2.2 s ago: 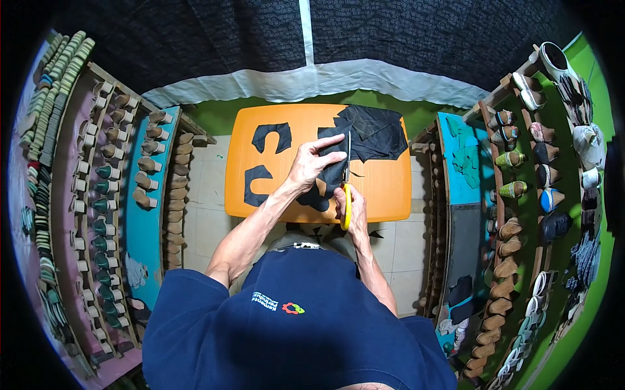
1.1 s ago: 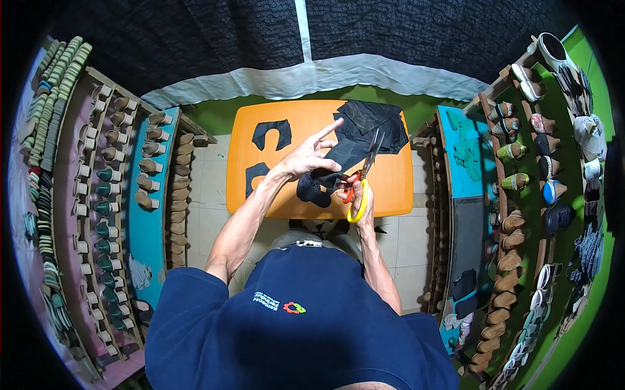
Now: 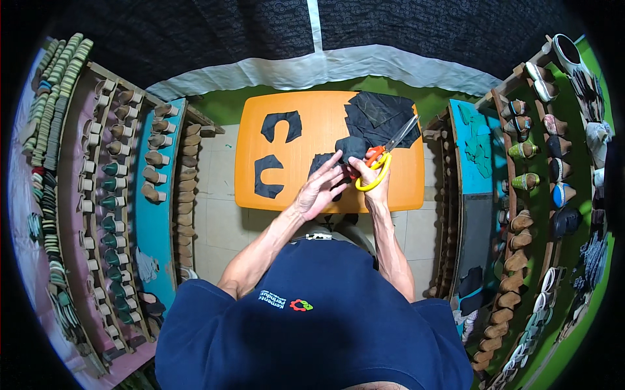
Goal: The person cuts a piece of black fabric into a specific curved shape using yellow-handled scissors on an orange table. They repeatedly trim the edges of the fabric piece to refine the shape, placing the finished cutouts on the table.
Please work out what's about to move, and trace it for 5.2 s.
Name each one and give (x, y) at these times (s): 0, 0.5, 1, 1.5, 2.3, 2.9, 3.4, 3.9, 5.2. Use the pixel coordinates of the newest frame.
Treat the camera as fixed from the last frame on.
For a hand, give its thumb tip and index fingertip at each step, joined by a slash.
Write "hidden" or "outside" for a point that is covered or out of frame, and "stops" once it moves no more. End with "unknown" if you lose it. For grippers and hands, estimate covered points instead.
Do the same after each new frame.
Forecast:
yellow-handled scissors: (385, 152) (359, 177) (344, 173) (343, 171) (348, 170) (347, 169) (348, 164) (350, 166) (344, 176)
curved black fabric piece: (351, 152) (324, 121) (329, 124) (328, 126) (325, 124) (324, 128) (329, 129) (332, 131) (325, 134)
left hand: (334, 168)/(341, 153) (328, 132)/(322, 118) (335, 138)/(325, 120) (333, 141)/(323, 123) (326, 139)/(323, 119) (333, 144)/(329, 128) (335, 144)/(331, 127) (339, 141)/(331, 123) (333, 143)/(329, 121)
right hand: (353, 159)/(368, 155) (346, 182)/(347, 187) (336, 176)/(333, 188) (336, 174)/(334, 189) (341, 176)/(346, 192) (342, 174)/(339, 189) (343, 171)/(341, 187) (343, 171)/(339, 188) (332, 188)/(343, 196)

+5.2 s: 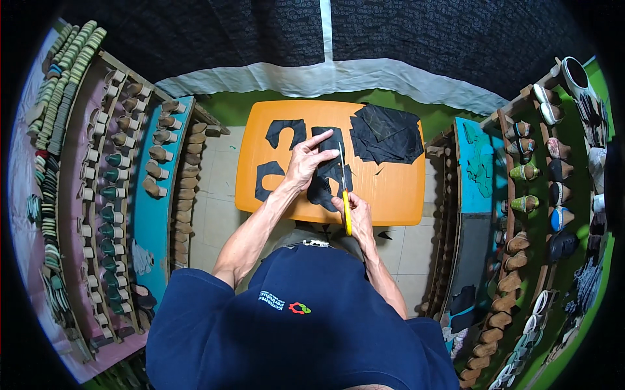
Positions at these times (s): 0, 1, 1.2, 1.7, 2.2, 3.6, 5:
yellow-handled scissors: (345, 188) (350, 187) (357, 186) (336, 162) (327, 145) (379, 201) (371, 181)
curved black fabric piece: (329, 145) (335, 161) (336, 170) (316, 174) (296, 165) (264, 172) (264, 172)
curved black fabric piece: (320, 190) (320, 190) (320, 190) (320, 190) (320, 190) (320, 190) (347, 155)
left hand: (336, 156)/(334, 133) (342, 171)/(340, 147) (345, 183)/(339, 152) (294, 188)/(287, 170) (279, 168)/(279, 158) (310, 195)/(316, 183) (305, 178)/(302, 174)
right hand: (331, 199)/(342, 208) (334, 194)/(343, 204) (343, 190)/(347, 200) (316, 185)/(327, 177) (312, 162)/(322, 159) (375, 208)/(384, 204) (376, 190)/(383, 179)

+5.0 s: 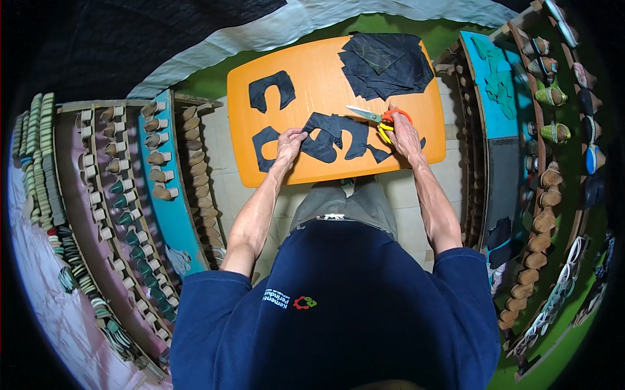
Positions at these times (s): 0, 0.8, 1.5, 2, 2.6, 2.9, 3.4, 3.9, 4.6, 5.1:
yellow-handled scissors: (381, 120) (361, 148) (373, 123) (345, 144) (340, 135) (340, 134) (343, 134) (342, 132) (345, 128) (353, 128)
curved black fabric piece: (327, 129) (329, 143) (342, 132) (312, 84) (314, 94) (316, 95) (319, 95) (323, 97) (325, 99) (319, 107)
left hand: (308, 134)/(304, 130) (319, 164)/(299, 152) (331, 141)/(330, 122) (305, 96)/(306, 88) (312, 107)/(312, 90) (314, 109)/(313, 92) (316, 107)/(314, 89) (320, 109)/(318, 89) (322, 115)/(322, 93) (314, 115)/(317, 91)
right hand: (389, 129)/(393, 115) (342, 157)/(352, 158) (351, 135)/(362, 136) (336, 156)/(340, 157) (332, 144)/(341, 156) (333, 145)/(343, 156) (333, 142)/(346, 160) (333, 140)/(339, 155) (338, 134)/(347, 152) (344, 137)/(355, 151)

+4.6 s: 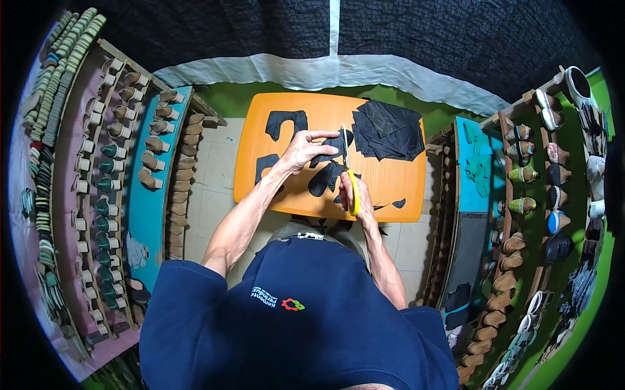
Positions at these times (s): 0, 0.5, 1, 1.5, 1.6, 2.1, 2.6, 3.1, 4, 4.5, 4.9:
yellow-handled scissors: (349, 170) (354, 172) (372, 165) (361, 165) (360, 168) (376, 167) (367, 174) (350, 184) (344, 186) (347, 185) (349, 181)
curved black fabric piece: (336, 143) (328, 149) (336, 165) (328, 180) (328, 179) (331, 173) (335, 176) (327, 160) (330, 141) (330, 139) (336, 141)
left hand: (335, 152)/(338, 136) (327, 151)/(334, 133) (332, 156)/(328, 137) (331, 172)/(332, 175) (326, 166)/(327, 168) (316, 164)/(316, 147) (325, 172)/(325, 164) (331, 155)/(332, 141) (336, 149)/(339, 127) (336, 145)/(338, 125) (341, 155)/(343, 131)
right hand: (342, 172)/(343, 190) (346, 176)/(350, 192) (345, 173)/(355, 169) (341, 184)/(348, 179) (340, 189)/(348, 180) (349, 182)/(361, 174) (338, 180)/(350, 178) (339, 188)/(339, 201) (331, 196)/(342, 206) (334, 196)/(340, 203) (336, 191)/(344, 202)

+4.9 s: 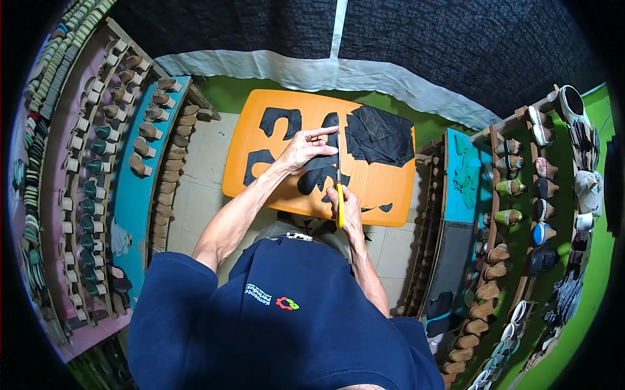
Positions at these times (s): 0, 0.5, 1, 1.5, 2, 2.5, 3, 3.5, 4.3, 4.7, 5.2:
yellow-handled scissors: (339, 180) (339, 180) (340, 176) (340, 175) (342, 175) (344, 173) (344, 173) (347, 174) (371, 177) (366, 163) (359, 171)
curved black fabric piece: (329, 139) (326, 145) (328, 153) (328, 152) (330, 153) (331, 157) (332, 154) (335, 151) (333, 159) (329, 177) (318, 178)
left hand: (333, 153)/(337, 130) (332, 142)/(333, 124) (334, 147)/(335, 132) (336, 148)/(337, 132) (336, 148)/(337, 130) (338, 156)/(339, 136) (339, 156)/(338, 135) (340, 161)/(341, 140) (330, 159)/(332, 140) (317, 162)/(321, 154) (304, 178)/(307, 167)
right hand: (325, 188)/(332, 201) (328, 189)/(333, 200) (328, 181)/(330, 194) (327, 182)/(332, 193) (328, 183)/(333, 195) (330, 179)/(332, 191) (330, 179)/(334, 192) (333, 177)/(334, 190) (338, 173)/(353, 171) (340, 179)/(351, 171) (334, 187)/(346, 183)

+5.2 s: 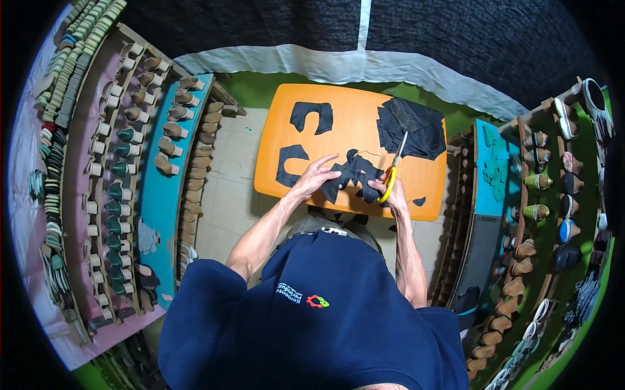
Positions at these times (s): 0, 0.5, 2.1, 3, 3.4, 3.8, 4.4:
yellow-handled scissors: (394, 166) (359, 147) (401, 193) (404, 206) (401, 205) (406, 165) (382, 174)
curved black fabric piece: (353, 174) (318, 152) (287, 155) stops
curved black fabric piece: (351, 177) (351, 177) (370, 158) (382, 161) (377, 168) (392, 167) (383, 122)
left hand: (340, 174)/(342, 162) (308, 161)/(309, 145) (340, 178)/(339, 161) (347, 188)/(354, 178) (355, 177)/(352, 173) (370, 170)/(369, 156) (364, 133)/(367, 118)
right hand: (369, 182)/(381, 178) (339, 162)/(350, 159) (393, 200)/(404, 196) (400, 212)/(410, 209) (394, 210)/(403, 209) (382, 170)/(392, 172) (373, 177)/(369, 182)

